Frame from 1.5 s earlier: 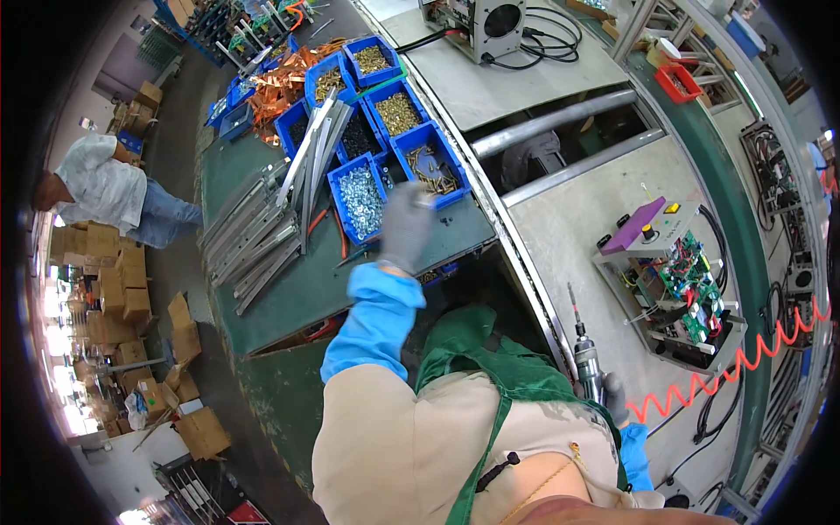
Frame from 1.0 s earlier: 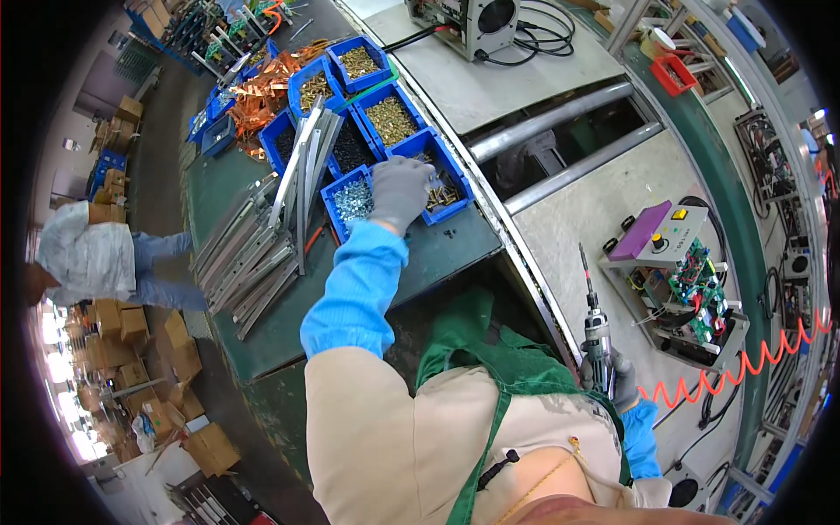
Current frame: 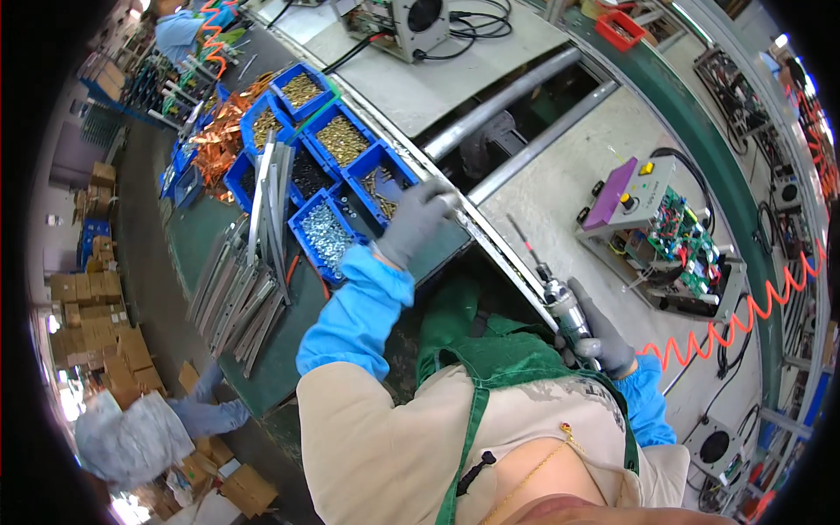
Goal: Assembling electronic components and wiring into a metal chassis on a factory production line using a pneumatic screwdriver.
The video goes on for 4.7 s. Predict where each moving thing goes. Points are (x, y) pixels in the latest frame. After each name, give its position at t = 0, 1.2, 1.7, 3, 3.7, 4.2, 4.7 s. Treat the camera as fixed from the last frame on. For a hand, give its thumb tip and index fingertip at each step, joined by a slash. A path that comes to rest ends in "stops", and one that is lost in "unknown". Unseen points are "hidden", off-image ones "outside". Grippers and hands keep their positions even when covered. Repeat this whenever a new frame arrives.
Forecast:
silver pneumatic screwdriver: (564, 310) (564, 311) (572, 288) (606, 333) (596, 323) (619, 363) (654, 451)
long silver metal rail: hidden hidden hidden (244, 206) (258, 208) (391, 158) (678, 263)
long brass screw: hidden (518, 225) (527, 184) (592, 220) (576, 217) (633, 252) (675, 307)
left hand: (453, 201)/(456, 200) (506, 209)/(522, 211) (274, 226)/(267, 225) (234, 210)/(235, 213) (252, 225)/(249, 224) (381, 147)/(392, 133) (669, 268)/(697, 267)
right hand: (578, 350)/(569, 285) (581, 346)/(563, 288) (583, 321)/(576, 266) (614, 364)/(616, 309) (603, 357)/(606, 301) (620, 402)/(629, 342) (639, 484)/(662, 440)

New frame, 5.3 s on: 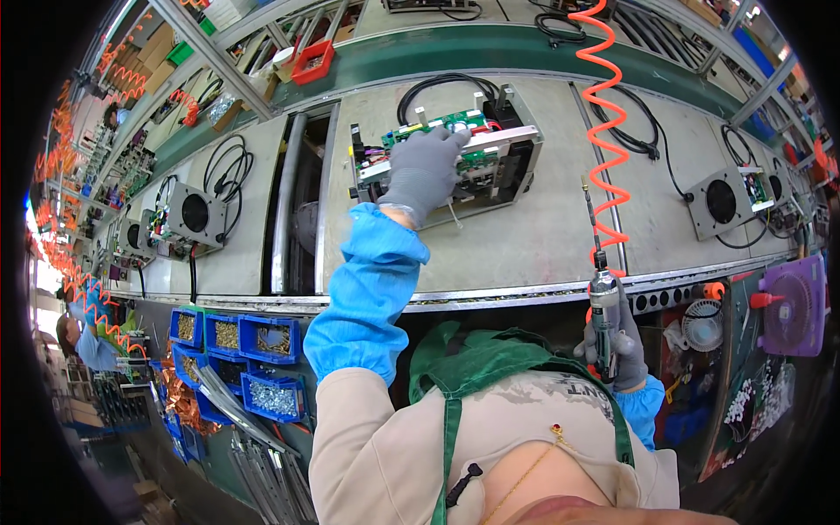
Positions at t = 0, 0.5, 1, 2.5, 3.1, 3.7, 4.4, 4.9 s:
silver pneumatic screwdriver: (604, 299) (569, 287) (557, 276) (564, 240) (570, 246) (557, 252) (545, 256) (546, 255)
long silver metal rail: (448, 152) (445, 155) (448, 154) (439, 155) (420, 159) (420, 159) (459, 161) (456, 154)
long brass screw: (584, 181) (535, 169) (516, 163) (501, 152) hidden hidden hidden hidden
left hand: (447, 161)/(463, 136) (449, 169)/(465, 147) (450, 161)/(460, 145) (440, 169)/(454, 146) (263, 368)/(255, 365) (233, 366)/(230, 364) (506, 142)/(519, 128) (496, 154)/(514, 135)
right hand: (617, 336)/(609, 280) (587, 324)/(579, 266) (567, 307)/(565, 254) (585, 252)/(569, 217) (596, 257)/(567, 250) (584, 270)/(560, 249) (562, 277)/(557, 238) (569, 273)/(554, 237)

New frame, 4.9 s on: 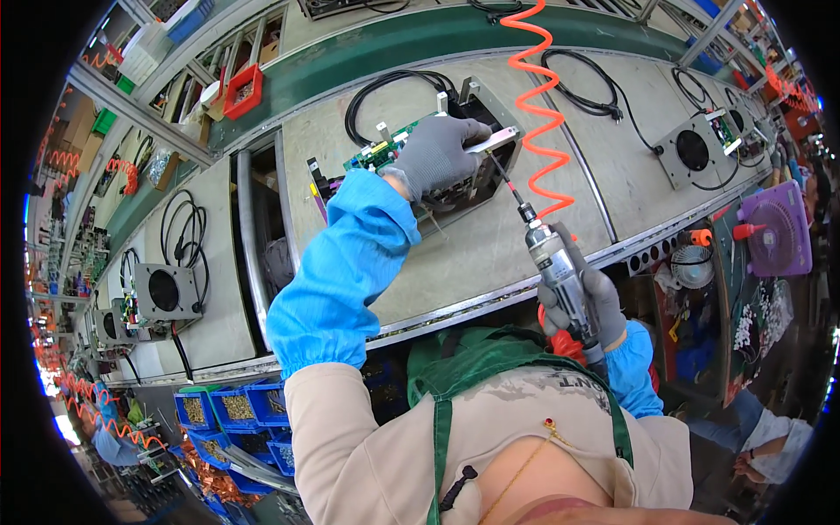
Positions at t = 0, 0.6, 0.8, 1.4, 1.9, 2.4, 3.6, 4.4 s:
silver pneumatic screwdriver: (551, 257) (554, 257) (554, 258) (550, 258) (544, 253) (519, 274) (499, 306) (497, 309)
left hand: (474, 158)/(487, 133) (473, 157)/(494, 127) (475, 160)/(495, 130) (497, 155)/(508, 120) (507, 144)/(514, 128) (382, 329)/(375, 317) (289, 390)/(288, 388) (286, 391)/(281, 388)
right hand: (583, 276)/(552, 233) (582, 277)/(557, 228) (581, 277)/(557, 229) (582, 275)/(553, 231) (577, 274)/(545, 230) (562, 265)/(512, 279) (536, 316)/(498, 306) (533, 321)/(497, 307)

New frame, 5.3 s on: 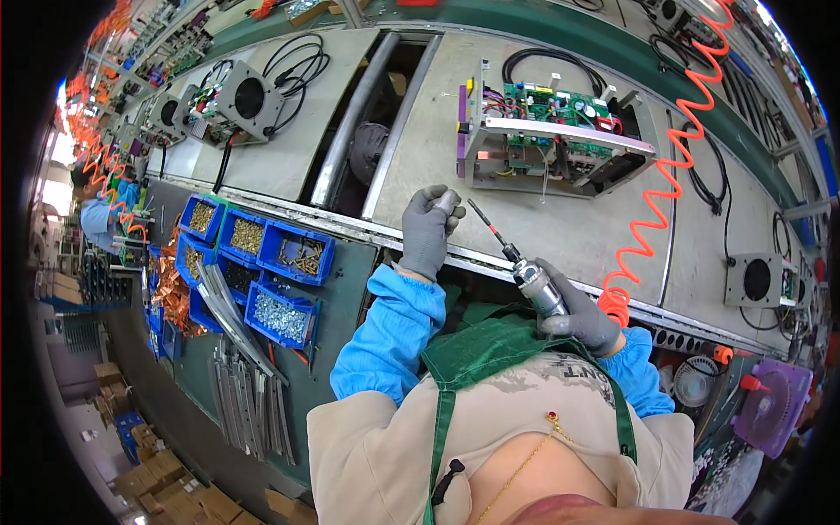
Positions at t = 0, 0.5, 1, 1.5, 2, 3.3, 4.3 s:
silver pneumatic screwdriver: (537, 287) (546, 290) (545, 288) (535, 282) (504, 280) (602, 268) (604, 251)
long brass screw: (459, 198) (484, 200) (484, 197) (469, 199) (409, 199) (574, 146) (563, 139)
left hand: (449, 194)/(444, 185) (477, 187)/(481, 180) (483, 179)/(478, 169) (472, 181)/(467, 166) (396, 207)/(393, 187) (549, 122)/(550, 114) (561, 127)/(558, 123)
right hand: (546, 329)/(532, 265) (547, 332)/(539, 266) (544, 330)/(547, 263) (538, 324)/(537, 257) (523, 321)/(501, 257) (605, 305)/(603, 246) (601, 271)/(611, 224)

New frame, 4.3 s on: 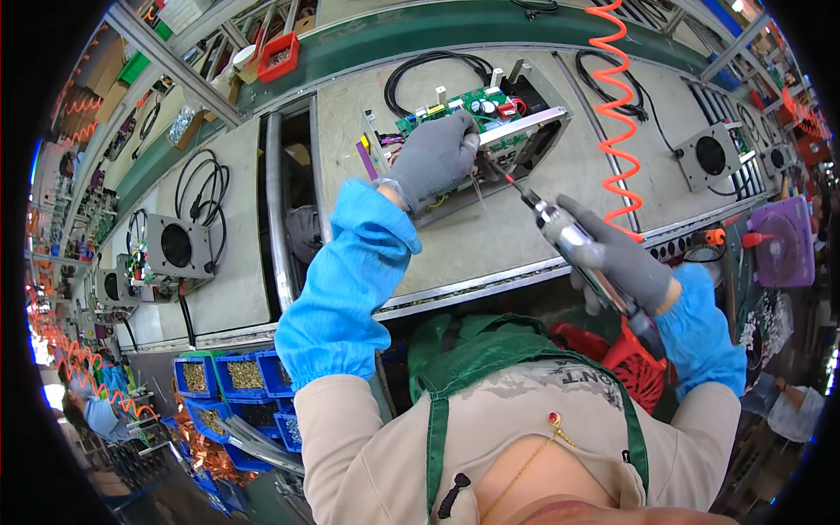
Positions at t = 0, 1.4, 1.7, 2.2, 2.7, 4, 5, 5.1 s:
silver pneumatic screwdriver: (570, 236) (566, 247) (582, 275) (581, 286) (580, 287) (585, 244) (586, 233) (584, 234)
long brass screw: (482, 154) hidden (515, 192) (516, 199) (505, 203) (498, 153) stops
left hand: (473, 138)/(468, 134) (488, 249)/(482, 234) (496, 199)/(511, 198) (498, 192)/(508, 187) (498, 193)/(502, 198) (478, 157)/(469, 133) (479, 159)/(469, 143) (479, 160)/(469, 143)
right hand: (577, 261)/(562, 204) (572, 262)/(561, 223) (601, 299)/(578, 252) (598, 322)/(578, 264) (594, 325)/(575, 260) (600, 280)/(575, 217) (594, 268)/(571, 202) (592, 269)/(570, 199)

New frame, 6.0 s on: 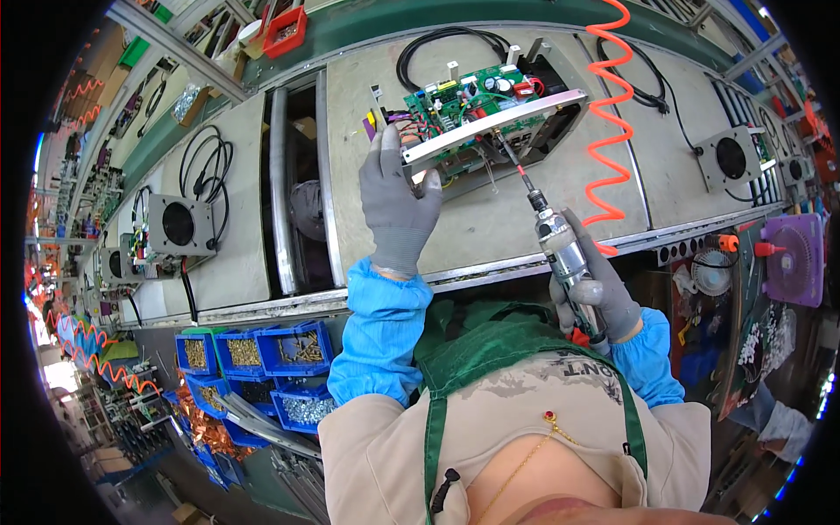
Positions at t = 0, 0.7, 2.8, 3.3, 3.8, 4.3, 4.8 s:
silver pneumatic screwdriver: (559, 245) (558, 247) (537, 256) stops
left hand: (430, 176)/(389, 132) (472, 233)/(479, 222) (477, 143)/(481, 119) (477, 140)/(474, 118) (478, 137)/(473, 116) (480, 135)/(488, 96) (481, 138)/(483, 112)
right hand: (579, 292)/(566, 218) (575, 291)/(565, 220) (547, 302)/(550, 229) (543, 306)/(549, 227) (542, 302)/(546, 223) stops

